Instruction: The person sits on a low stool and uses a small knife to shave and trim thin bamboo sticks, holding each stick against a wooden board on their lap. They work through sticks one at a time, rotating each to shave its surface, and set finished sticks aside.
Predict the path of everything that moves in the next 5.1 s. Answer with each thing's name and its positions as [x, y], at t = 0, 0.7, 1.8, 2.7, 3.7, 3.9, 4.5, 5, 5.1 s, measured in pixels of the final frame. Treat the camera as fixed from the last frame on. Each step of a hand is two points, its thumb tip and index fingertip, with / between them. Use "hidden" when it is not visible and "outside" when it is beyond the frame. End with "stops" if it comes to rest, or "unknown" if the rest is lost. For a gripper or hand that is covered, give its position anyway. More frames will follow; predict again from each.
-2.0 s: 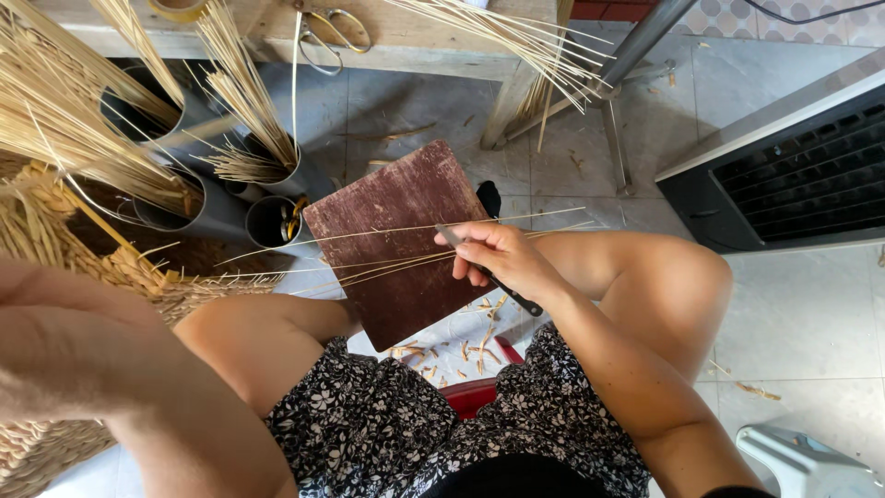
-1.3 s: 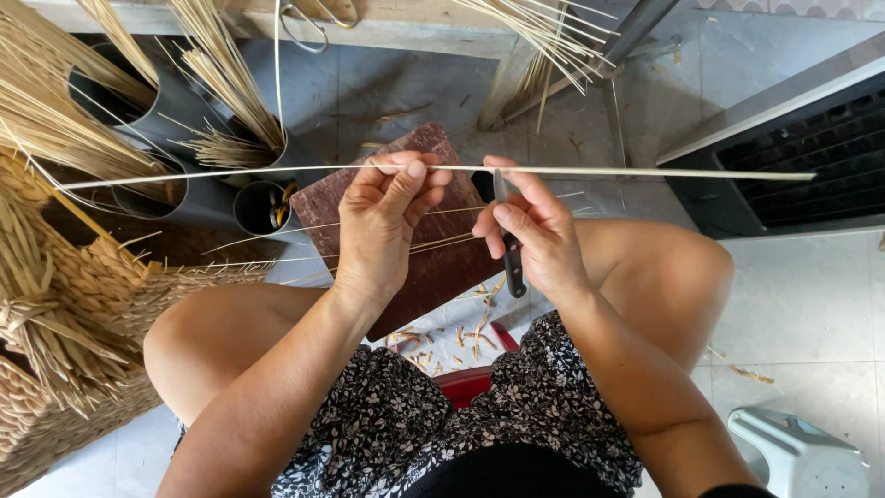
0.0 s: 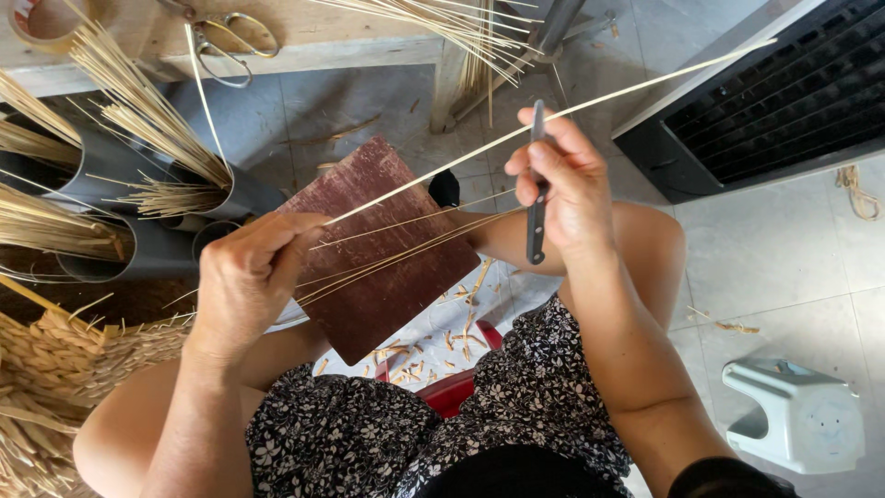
small black-handled knife: [536, 184] [526, 199] [511, 203] [457, 234] [460, 232] [461, 232] [471, 222] stops
long thin bamboo strip: [463, 158] [352, 159] [405, 179] [431, 181] [423, 184] [433, 185] [424, 178] stops
left hand: [312, 233]/[318, 220] [306, 212]/[312, 202] [361, 224]/[367, 217] [385, 222]/[388, 215] [372, 227]/[372, 219] [383, 227]/[381, 217] [378, 221]/[374, 217] stops
right hand: [537, 147]/[530, 114] [534, 155]/[531, 118] [504, 173]/[497, 128] [443, 209]/[441, 186] [444, 205]/[433, 163] [445, 201]/[431, 170] [462, 191]/[457, 148] stops

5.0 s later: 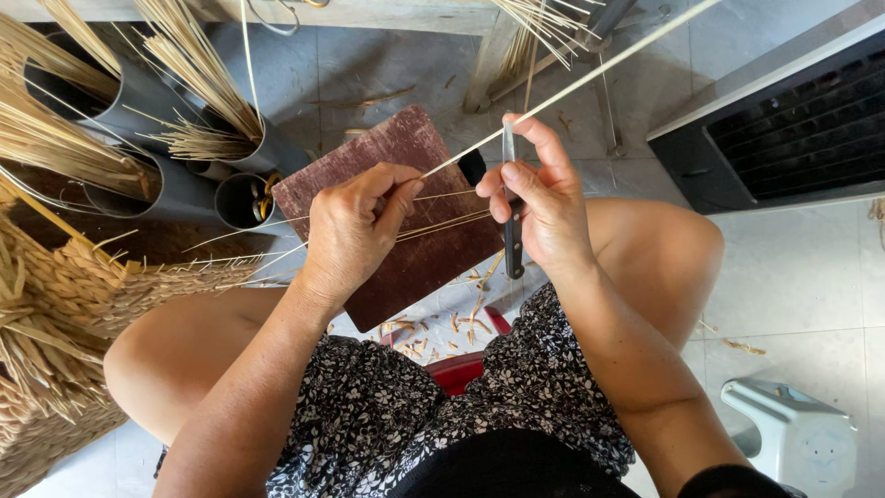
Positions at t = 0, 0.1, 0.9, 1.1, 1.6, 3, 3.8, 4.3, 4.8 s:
small black-handled knife: [512, 202] [512, 200] [629, 155] [540, 195] [570, 175] [515, 198] [507, 202] [527, 194] [515, 210]
long thin bamboo strip: [470, 149] [471, 149] [434, 135] [439, 140] [463, 162] [476, 157] [473, 162] [486, 162] [471, 144]
left hand: [418, 185]/[414, 182] [417, 185]/[414, 182] [384, 175]/[381, 169] [395, 180]/[392, 174] [389, 199]/[388, 189] [413, 191]/[411, 185] [407, 190]/[405, 181] [427, 197]/[424, 174] [425, 180]/[424, 171]
right hand: [509, 167]/[510, 122] [510, 164]/[508, 123] [658, 105]/[680, 68] [546, 161]/[553, 108] [579, 133]/[578, 106] [513, 169]/[524, 144] [503, 169]/[489, 139] [525, 162]/[513, 141] [504, 182]/[515, 144]

